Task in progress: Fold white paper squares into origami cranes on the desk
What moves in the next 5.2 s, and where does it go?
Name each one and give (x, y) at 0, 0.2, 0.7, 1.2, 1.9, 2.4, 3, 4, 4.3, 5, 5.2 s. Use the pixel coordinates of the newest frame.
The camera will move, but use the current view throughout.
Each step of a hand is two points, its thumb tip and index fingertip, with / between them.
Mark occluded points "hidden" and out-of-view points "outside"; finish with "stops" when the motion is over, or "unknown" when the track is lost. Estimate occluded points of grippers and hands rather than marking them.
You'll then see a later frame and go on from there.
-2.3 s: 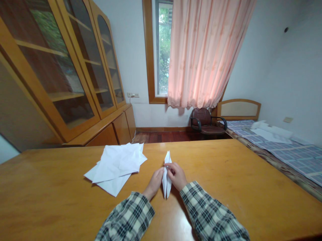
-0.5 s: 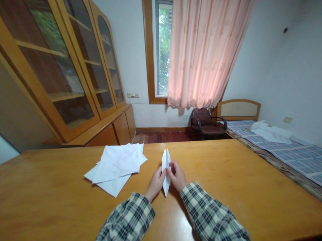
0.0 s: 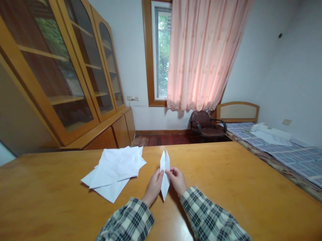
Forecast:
folded white origami paper: (165, 175) (165, 174) (166, 173) (166, 173) (167, 172) (163, 176) (167, 178) (166, 183) (165, 180) (161, 178) (161, 178)
right hand: (166, 170)/(168, 173) (167, 170)/(169, 173) (168, 169)/(168, 172) (168, 169)/(168, 171) (168, 169)/(170, 170) (166, 172)/(167, 174) (169, 168)/(168, 173) (168, 171)/(165, 175) (167, 171)/(166, 178) (165, 175)/(166, 167) (165, 177)/(162, 175)

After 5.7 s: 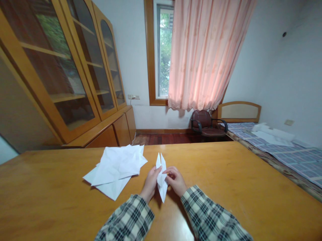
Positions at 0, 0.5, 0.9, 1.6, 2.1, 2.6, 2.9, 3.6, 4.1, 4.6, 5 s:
folded white origami paper: (162, 177) (165, 176) (167, 176) (166, 177) (166, 178) (167, 179) (169, 177) (168, 176) stops
left hand: (163, 167)/(163, 169) (163, 167)/(166, 169) (165, 168)/(167, 168) (168, 170)/(168, 169) (167, 169)/(168, 169) (169, 171)/(169, 170) (168, 171)/(170, 171) (167, 170)/(167, 173) (166, 169)/(167, 173) (166, 169)/(162, 171) (168, 171)/(166, 173)
right hand: (165, 176)/(163, 175) (166, 171)/(166, 174) (168, 170)/(168, 170) (167, 171)/(169, 172) (168, 170)/(170, 169) (169, 169)/(171, 172) (171, 167)/(172, 170) (170, 168)/(171, 171) (169, 168)/(171, 173) (169, 169)/(171, 174) (167, 171)/(171, 175)

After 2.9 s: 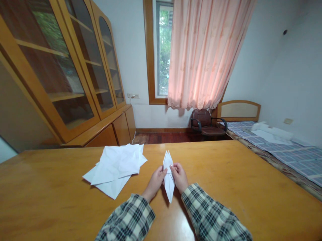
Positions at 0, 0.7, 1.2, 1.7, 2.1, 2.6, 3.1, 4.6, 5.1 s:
folded white origami paper: (169, 176) (168, 174) (167, 173) (167, 172) (167, 172) (166, 171) (164, 175) (164, 176) (162, 175)
left hand: (168, 169)/(169, 170) (167, 169)/(167, 172) (166, 168)/(166, 172) (166, 168)/(161, 169) (167, 170)/(166, 171) (164, 167)/(166, 170) (163, 167)/(165, 169) (165, 167)/(166, 168) (162, 166)/(163, 165)
right hand: (171, 166)/(172, 169) (170, 166)/(171, 170) (169, 167)/(171, 171) (168, 168)/(171, 172) (167, 170)/(170, 174) (167, 169)/(167, 169) (167, 170)/(163, 169) (168, 170)/(164, 169) (168, 174)/(163, 169)

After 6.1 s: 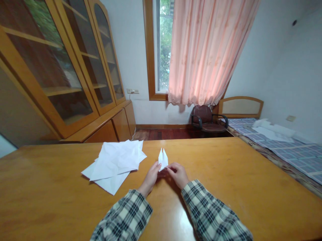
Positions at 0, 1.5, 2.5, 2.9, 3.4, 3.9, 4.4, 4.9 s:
right hand: (167, 168)/(165, 170) (166, 167)/(169, 169) (168, 164)/(168, 167) (169, 164)/(169, 167) (168, 166)/(168, 168) (167, 166)/(168, 168) (166, 167)/(166, 169) (167, 167)/(169, 164)

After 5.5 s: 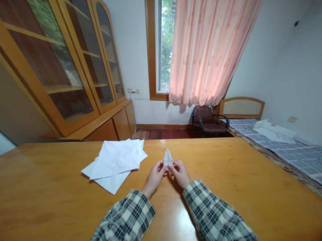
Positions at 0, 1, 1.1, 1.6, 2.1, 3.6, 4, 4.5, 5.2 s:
left hand: (168, 166)/(167, 166) (167, 166)/(166, 168) (167, 166)/(166, 167) (166, 166)/(162, 160) (167, 166)/(165, 171) (170, 167)/(169, 170) (170, 169)/(169, 170) (168, 168)/(168, 167) (166, 165)/(166, 165)
right hand: (169, 165)/(168, 165) (170, 164)/(168, 168) (170, 164)/(167, 166) (170, 164)/(168, 166) (170, 165)/(169, 167) (173, 163)/(174, 159) (173, 163)/(172, 162) (174, 164)/(172, 164) (171, 168)/(169, 167)

